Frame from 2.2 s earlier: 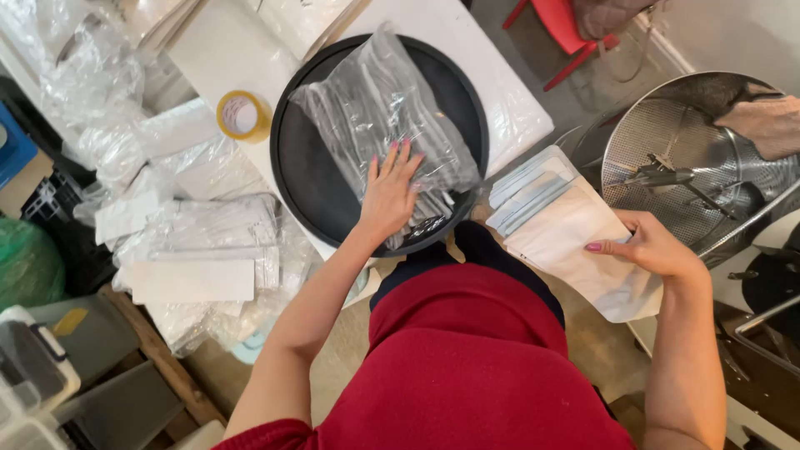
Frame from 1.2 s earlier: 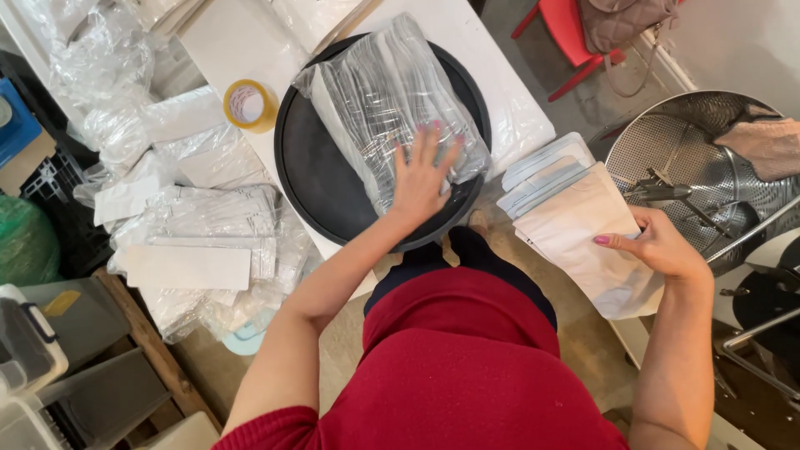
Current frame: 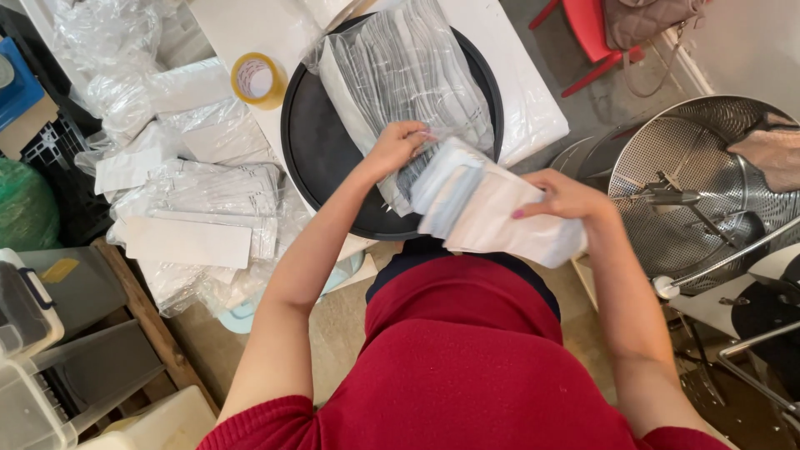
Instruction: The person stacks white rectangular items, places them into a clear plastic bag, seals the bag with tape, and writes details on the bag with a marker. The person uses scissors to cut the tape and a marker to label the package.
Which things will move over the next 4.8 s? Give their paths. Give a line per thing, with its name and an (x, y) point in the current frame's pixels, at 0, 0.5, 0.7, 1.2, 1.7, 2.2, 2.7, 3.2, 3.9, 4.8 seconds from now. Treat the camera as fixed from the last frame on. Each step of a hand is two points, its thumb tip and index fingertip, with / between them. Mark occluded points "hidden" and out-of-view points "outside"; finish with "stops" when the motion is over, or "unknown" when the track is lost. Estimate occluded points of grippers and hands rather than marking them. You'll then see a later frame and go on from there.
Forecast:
stack of white pouches: (498, 210) (485, 196) (489, 197) (490, 203) (497, 198) (502, 199) (503, 196) (498, 193) (475, 188) (451, 178)
clear plastic bag of pouches: (400, 94) (397, 86) (401, 84) (401, 84) (401, 84) (402, 79) (402, 81) (402, 80) (399, 75) (393, 73)
left hand: (425, 134)/(431, 142) (432, 122)/(428, 104) (452, 162)/(442, 111) (442, 140)/(453, 119) (445, 132)/(456, 103) (441, 120)/(447, 94) (437, 128)/(450, 108) (428, 143)/(425, 136) (429, 144)/(438, 141) (438, 131)/(447, 127)
right hand: (509, 217)/(504, 201) (476, 187)/(474, 175) (475, 187)/(474, 178) (471, 188)/(475, 182) (474, 185)/(481, 178) (474, 182)/(479, 176) (473, 181)/(481, 175) (479, 174)/(485, 169) (461, 149)/(469, 149) (447, 155)/(451, 152)

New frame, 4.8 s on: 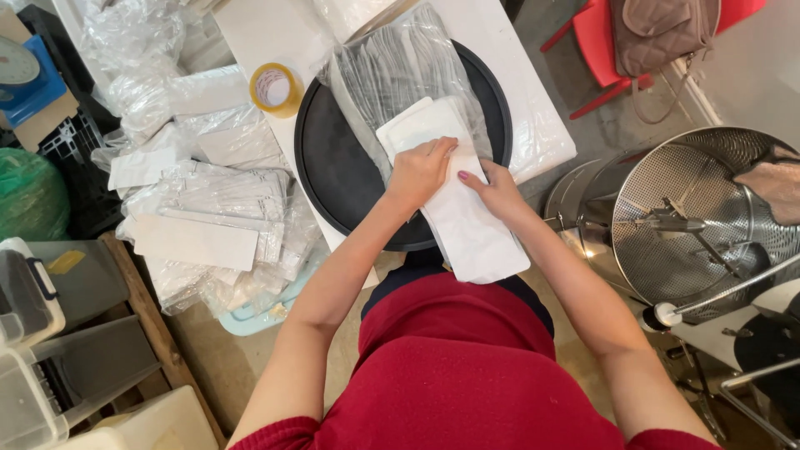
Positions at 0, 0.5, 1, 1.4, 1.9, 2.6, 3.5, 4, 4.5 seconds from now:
stack of white pouches: (458, 194) (457, 185) (460, 187) (452, 189) (455, 189) (447, 176) (426, 142) (418, 107) (408, 102)
left hand: (447, 148)/(456, 145) (439, 145)/(430, 116) (446, 154)/(455, 129) (443, 139)/(441, 112) (457, 123)/(455, 108) (451, 135)/(452, 137) (452, 137)/(460, 139) (456, 148)/(462, 145) (429, 131)/(440, 132)
right hand: (454, 171)/(459, 169) (461, 160)/(463, 159) (452, 142)/(476, 138) (447, 147)/(460, 121) (456, 153)/(468, 123) (466, 173)/(484, 148) (441, 205)/(456, 198) (449, 176)/(466, 161) (466, 175)/(484, 171)

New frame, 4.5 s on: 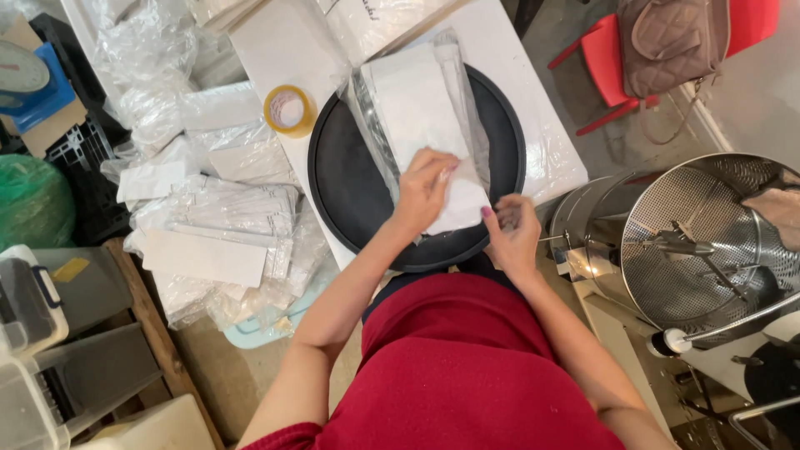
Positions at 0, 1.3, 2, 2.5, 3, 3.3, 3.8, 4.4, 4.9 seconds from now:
stack of white pouches: (428, 135) (363, 146) (363, 118) (378, 89) (368, 71) (355, 37) (352, 40) (350, 40) (357, 49)
clear plastic bag of pouches: (419, 127) (386, 163) (389, 169) (405, 130) (395, 120) (380, 100) (377, 97) (377, 95) (378, 103)
left hand: (449, 165)/(460, 166) (350, 197)/(330, 167) (385, 196)/(329, 126) (434, 214)/(412, 196) (400, 180)/(405, 188) (379, 135)/(376, 146) (383, 150)/(381, 160) (388, 162)/(398, 164) (398, 177)/(407, 179)
right hand: (483, 206)/(500, 202) (426, 154)/(441, 175) (387, 105)/(405, 37) (396, 65)/(376, 39) (420, 153)/(379, 108) (390, 100)/(392, 91) (391, 102)/(370, 85) (319, 144)/(284, 111) (334, 132)/(302, 109)

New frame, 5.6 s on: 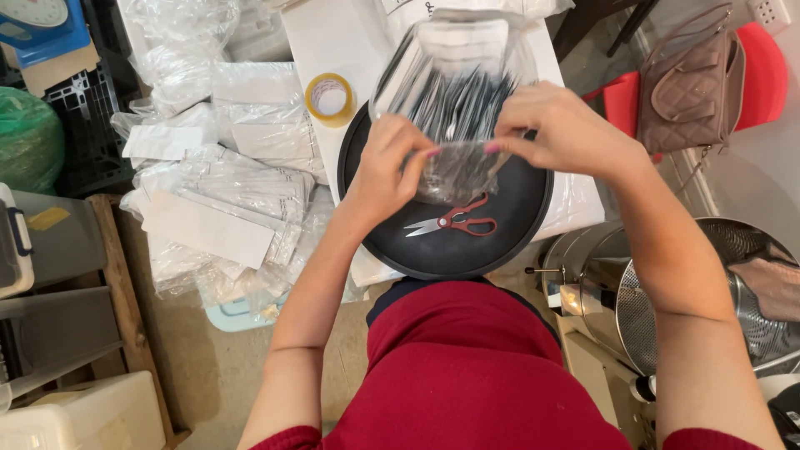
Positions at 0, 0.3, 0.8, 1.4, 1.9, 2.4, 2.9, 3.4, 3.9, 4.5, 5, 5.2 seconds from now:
stack of white pouches: (462, 45) (441, 65) (468, 55) (482, 97) (497, 98) (495, 87) (447, 47) (463, 49) (467, 47) (470, 50) (463, 52) (451, 60)
clear plastic bag of pouches: (455, 103) (442, 116) (436, 113) (441, 132) (456, 138) (454, 125) (433, 97) (459, 104) (452, 107) (460, 109) (452, 112) (441, 116)
left hand: (433, 148)/(430, 155) (452, 188)/(449, 177) (368, 124)/(375, 127) (406, 142)/(408, 150) (456, 209)/(444, 189) (430, 160)/(429, 169) (484, 162)/(484, 156) (456, 107)/(460, 91) (387, 57)/(385, 76) (392, 69)/(392, 83) (396, 56)/(390, 77) (374, 69)/(366, 85)
right hand: (489, 143)/(504, 142) (486, 46)/(477, 22) (528, 69)/(530, 87) (495, 145)/(509, 163) (488, 120)/(504, 73) (518, 145)/(523, 147) (514, 53)/(512, 56) (519, 113)/(536, 71) (523, 103)/(536, 131) (532, 99)/(548, 130) (529, 99)/(548, 129) (519, 100)/(539, 127)

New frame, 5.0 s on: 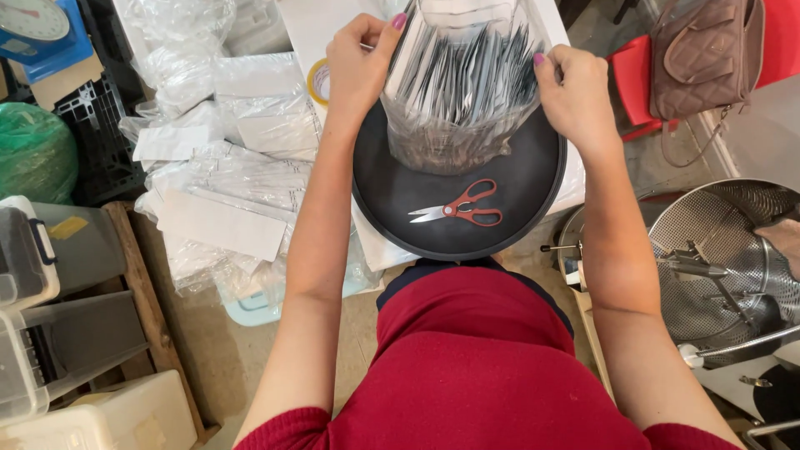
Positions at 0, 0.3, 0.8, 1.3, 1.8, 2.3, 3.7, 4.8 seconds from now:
left hand: (399, 21)/(394, 45) (377, 39)/(370, 56) (389, 26)/(383, 33) (397, 25)/(369, 55) (410, 30)/(391, 61) (402, 14)/(372, 48) (378, 13)/(361, 49) (351, 106)/(341, 78)
right hand: (539, 59)/(561, 88) (528, 60)/(552, 86) (534, 62)/(562, 86) (533, 67)/(557, 93) (531, 71)/(543, 104) (539, 68)/(558, 94) (378, 138)/(384, 48) (443, 99)/(439, 47)

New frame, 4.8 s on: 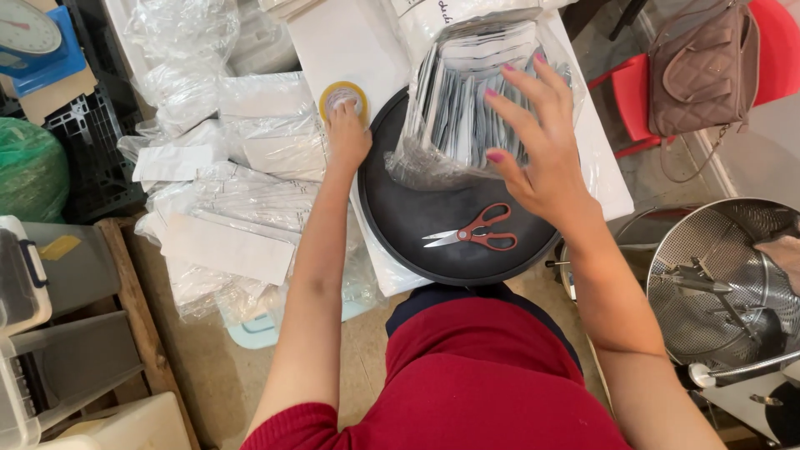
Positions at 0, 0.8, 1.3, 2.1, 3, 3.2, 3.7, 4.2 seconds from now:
roll of yellowish packing tape: (342, 104) (335, 116) (370, 194) (438, 270) (443, 233) (444, 230) (446, 228) (457, 245)
left hand: (364, 128)/(354, 101) (332, 143)/(328, 130) (360, 238)/(369, 229) (396, 304)/(415, 297) (359, 250)/(380, 232) (376, 241)/(397, 215) (405, 237)/(406, 233) (404, 234)/(410, 243)
right hand: (493, 151)/(486, 97) (511, 199)/(520, 160) (460, 212)/(462, 171) (487, 206)/(488, 216) (453, 277)/(452, 262) (446, 272)/(451, 259) (447, 269)/(455, 254) (438, 259)/(457, 241)

